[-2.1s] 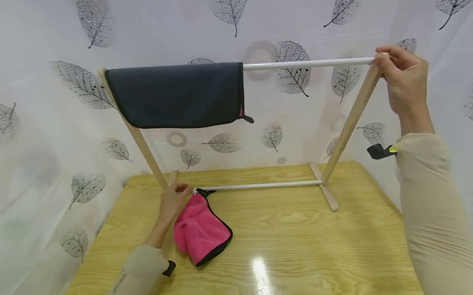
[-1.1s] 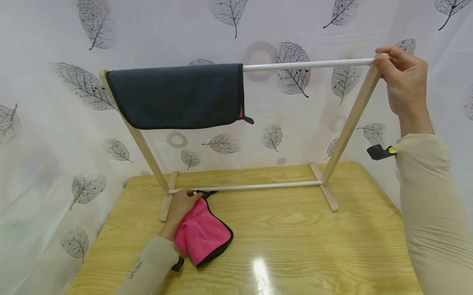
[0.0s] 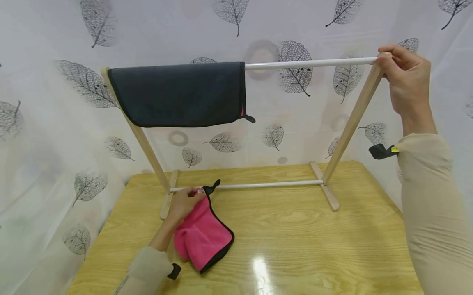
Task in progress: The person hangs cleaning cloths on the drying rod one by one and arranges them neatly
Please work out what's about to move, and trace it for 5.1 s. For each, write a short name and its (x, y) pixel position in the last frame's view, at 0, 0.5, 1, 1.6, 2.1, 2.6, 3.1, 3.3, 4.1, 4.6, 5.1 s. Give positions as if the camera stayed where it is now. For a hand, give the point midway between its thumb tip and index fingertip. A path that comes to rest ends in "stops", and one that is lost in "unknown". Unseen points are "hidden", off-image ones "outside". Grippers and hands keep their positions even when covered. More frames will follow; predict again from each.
pink cleaning cloth with black trim: (204, 232) (206, 229) (219, 220) (249, 193) (261, 163) (263, 123) (260, 110) (262, 110) (268, 112) stops
left hand: (203, 193) (211, 188) (222, 183) (248, 159) (265, 113) (267, 50) (260, 43) (263, 48) (264, 56) stops
right hand: (379, 53) (380, 54) (380, 53) (381, 53) (380, 54) (380, 54) (380, 54) (380, 54) (377, 60) (372, 90) (309, 113)

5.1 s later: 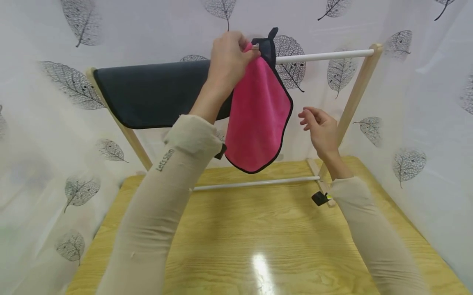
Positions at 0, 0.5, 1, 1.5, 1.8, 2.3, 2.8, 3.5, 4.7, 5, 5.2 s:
pink cleaning cloth with black trim: (258, 111) (258, 111) (268, 110) (290, 105) (306, 95) (304, 88) (301, 87) (300, 85) (291, 80) (294, 87) (294, 88)
left hand: (255, 51) (255, 51) (255, 52) (252, 52) (254, 50) (260, 43) (259, 41) (264, 34) (236, 22) (237, 31) (239, 42)
right hand: (303, 109) (292, 112) (309, 107) (343, 74) (359, 44) (350, 31) (346, 36) (345, 37) (347, 37) (358, 34) (353, 35)

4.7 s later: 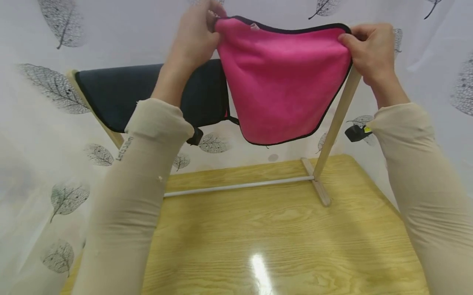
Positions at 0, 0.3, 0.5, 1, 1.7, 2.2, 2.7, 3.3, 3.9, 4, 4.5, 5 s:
pink cleaning cloth with black trim: (283, 80) (286, 87) (286, 88) (284, 89) (289, 89) (288, 89) (289, 87) (290, 85) (289, 88) (290, 86) stops
left hand: (225, 21) (226, 30) (228, 42) (226, 42) (234, 55) (235, 51) (232, 47) (233, 42) (237, 49) (236, 49) (235, 48) (237, 53)
right hand: (338, 36) (349, 32) (344, 34) (336, 51) (340, 42) (340, 47) (339, 48) (342, 45) (347, 53) (347, 47) (345, 49) (350, 38)

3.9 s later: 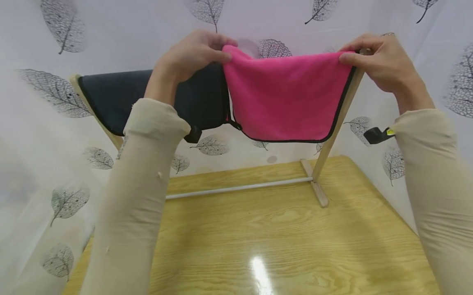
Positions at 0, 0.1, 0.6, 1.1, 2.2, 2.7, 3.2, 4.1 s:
left hand: (236, 53) (234, 53) (234, 52) (235, 57) (235, 60) (235, 58) (237, 59) (240, 73)
right hand: (343, 56) (343, 51) (341, 52) (345, 42) (350, 52) (353, 46) (351, 51) (352, 53)

